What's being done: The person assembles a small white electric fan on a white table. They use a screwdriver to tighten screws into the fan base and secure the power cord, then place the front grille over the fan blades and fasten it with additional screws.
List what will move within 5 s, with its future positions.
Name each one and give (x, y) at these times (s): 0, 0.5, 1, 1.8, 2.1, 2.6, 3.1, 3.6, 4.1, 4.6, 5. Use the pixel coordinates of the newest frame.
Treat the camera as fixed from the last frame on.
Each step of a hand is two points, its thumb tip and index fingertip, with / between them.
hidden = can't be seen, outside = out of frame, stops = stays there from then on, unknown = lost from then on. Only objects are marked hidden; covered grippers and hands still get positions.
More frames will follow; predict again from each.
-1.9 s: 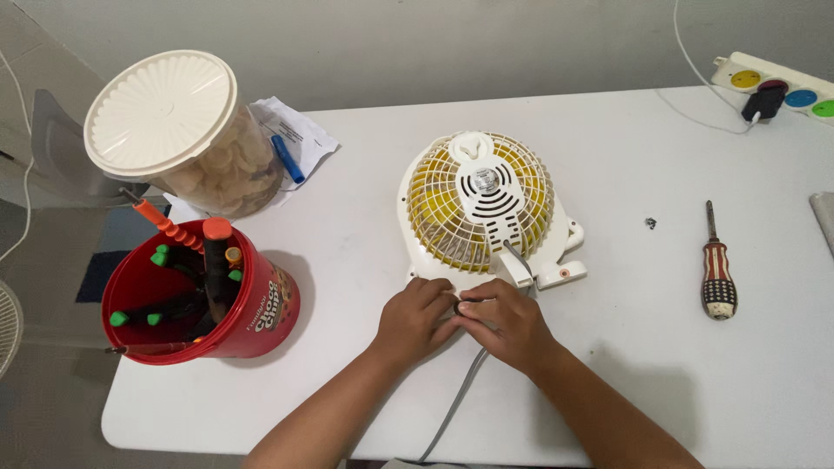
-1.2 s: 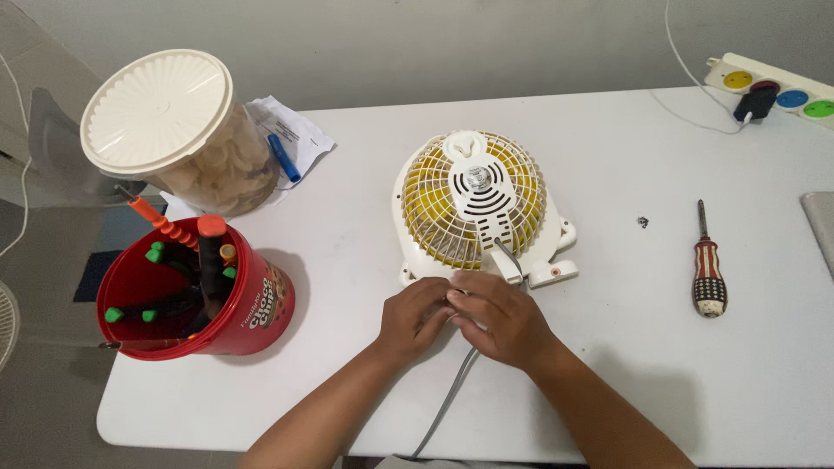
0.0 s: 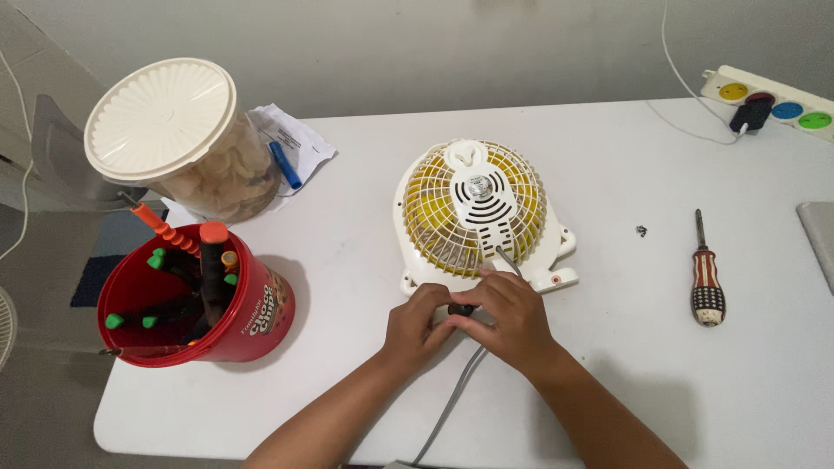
right hand: (447, 321)/(457, 295) (453, 325)/(451, 302) (463, 314)/(455, 301) (449, 323)/(464, 295) (462, 317)/(452, 298) (461, 320)/(455, 301) (465, 323)/(464, 303) (455, 324)/(466, 304) (450, 324)/(460, 301) (450, 323)/(454, 299) (462, 316)/(450, 300)

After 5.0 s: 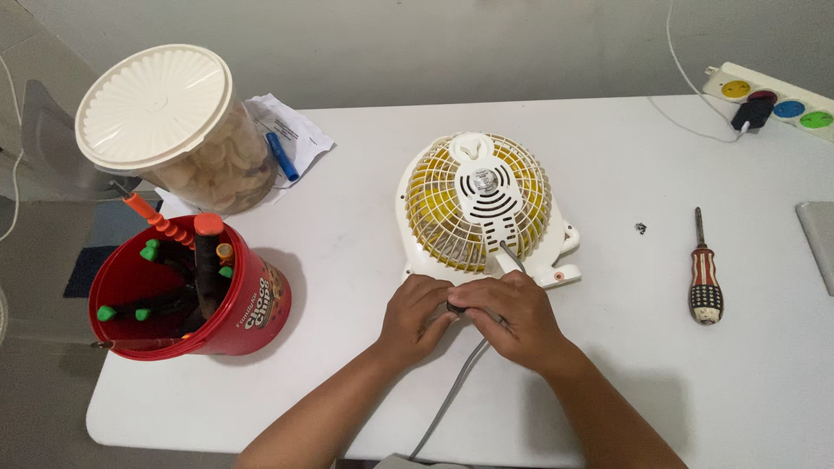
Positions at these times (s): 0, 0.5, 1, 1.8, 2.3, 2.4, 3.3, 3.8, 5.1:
right hand: (468, 314)/(456, 297) (460, 321)/(455, 299) (452, 321)/(458, 294) (452, 319)/(450, 299) (457, 320)/(447, 293) (454, 320)/(448, 293) (457, 322)/(456, 298) (452, 325)/(455, 297) (444, 312)/(452, 296)

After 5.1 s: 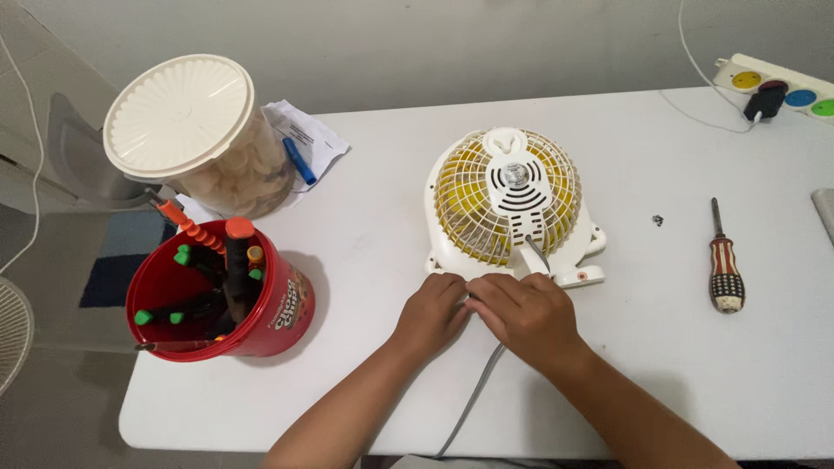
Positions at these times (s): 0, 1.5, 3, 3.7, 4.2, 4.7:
black screwdriver with yellow collar: (469, 298) hidden hidden (482, 291) (480, 292) (525, 300)
right hand: (470, 305)/(477, 288) (475, 312)/(461, 284) (460, 302)/(488, 297) (467, 293)/(502, 294) (461, 292)/(488, 290) (536, 292)/(556, 288)

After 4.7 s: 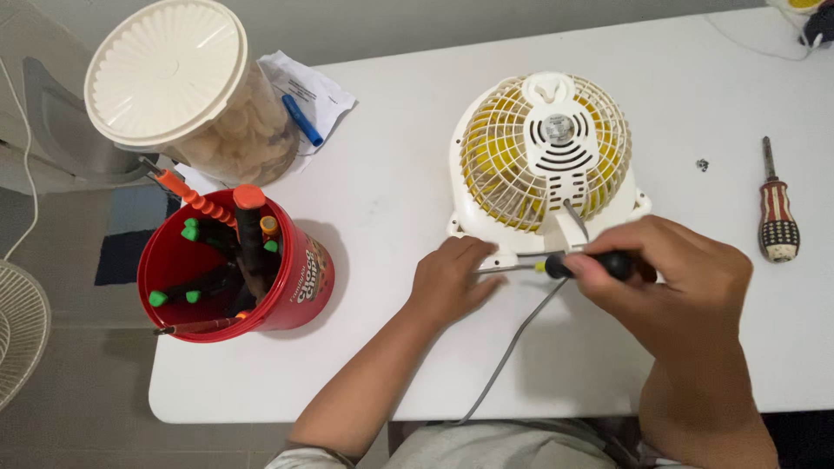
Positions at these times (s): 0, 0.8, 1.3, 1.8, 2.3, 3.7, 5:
white electric fan with yellow blades: (543, 164) (543, 167) (543, 167) (543, 167) (543, 167) (515, 169) (522, 172)
black screwdriver with yellow collar: (567, 266) (544, 282) (526, 293) (631, 269) (833, 182) (830, 189) (830, 189)
left hand: (504, 279)/(494, 245) (489, 285)/(476, 305) (493, 285)/(491, 302) (488, 287)/(480, 302) (521, 324)/(512, 318) (440, 273)/(453, 260) (451, 264)/(457, 251)
right hand: (576, 255)/(599, 250) (576, 294)/(583, 275) (556, 308)/(563, 301) (679, 282)/(679, 282) (826, 201)/outside (728, 183)/(732, 167) (695, 154)/(698, 151)

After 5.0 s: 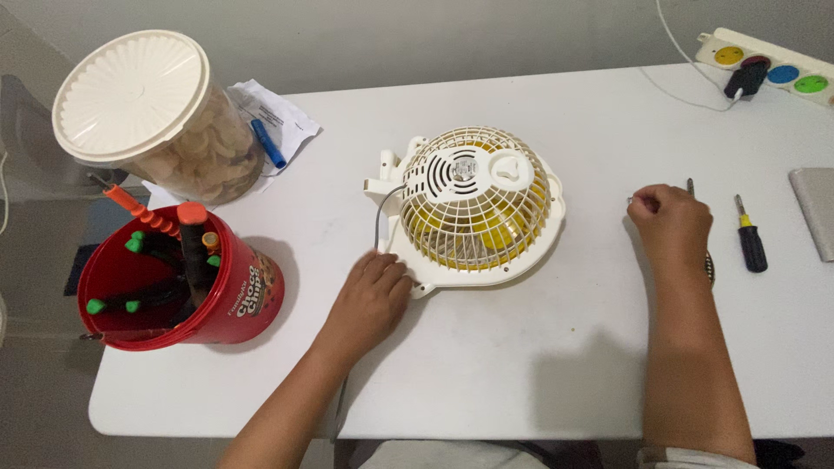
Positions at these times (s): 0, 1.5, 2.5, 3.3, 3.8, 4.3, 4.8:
left hand: (402, 294)/(407, 282) (441, 308)/(438, 302) (423, 313)/(426, 301) (424, 314)/(424, 306) (439, 310)/(441, 304) (446, 320)/(447, 298) (446, 311)/(447, 298)
right hand: (637, 203)/(639, 200) (457, 302)/(461, 290) (450, 310)/(439, 298) (445, 312)/(442, 298) (443, 315)/(445, 307) (469, 303)/(469, 302) (541, 272)/(544, 262)

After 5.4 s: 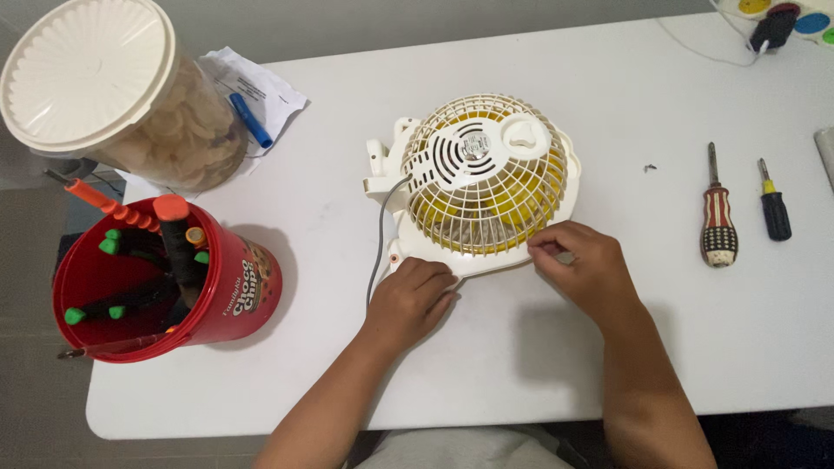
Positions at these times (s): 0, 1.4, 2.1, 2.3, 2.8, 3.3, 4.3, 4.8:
black screwdriver with yellow collar: (774, 206) (774, 206) (775, 199) (785, 204) (806, 212) (638, 213) (452, 269) (450, 273)
left hand: (452, 296)/(453, 280) (454, 296)/(455, 280) (453, 293)/(450, 280) (450, 294)/(447, 282) (451, 301)/(445, 283) (443, 296)/(441, 276) (436, 303)/(434, 291) (437, 302)/(436, 288)
right hand: (534, 251)/(534, 242) (549, 247)/(547, 233) (775, 217)/(799, 202) (766, 220)/(792, 214) (793, 218)/(815, 219) (620, 225)/(666, 164) (453, 281)/(469, 247) (447, 283)/(454, 255)

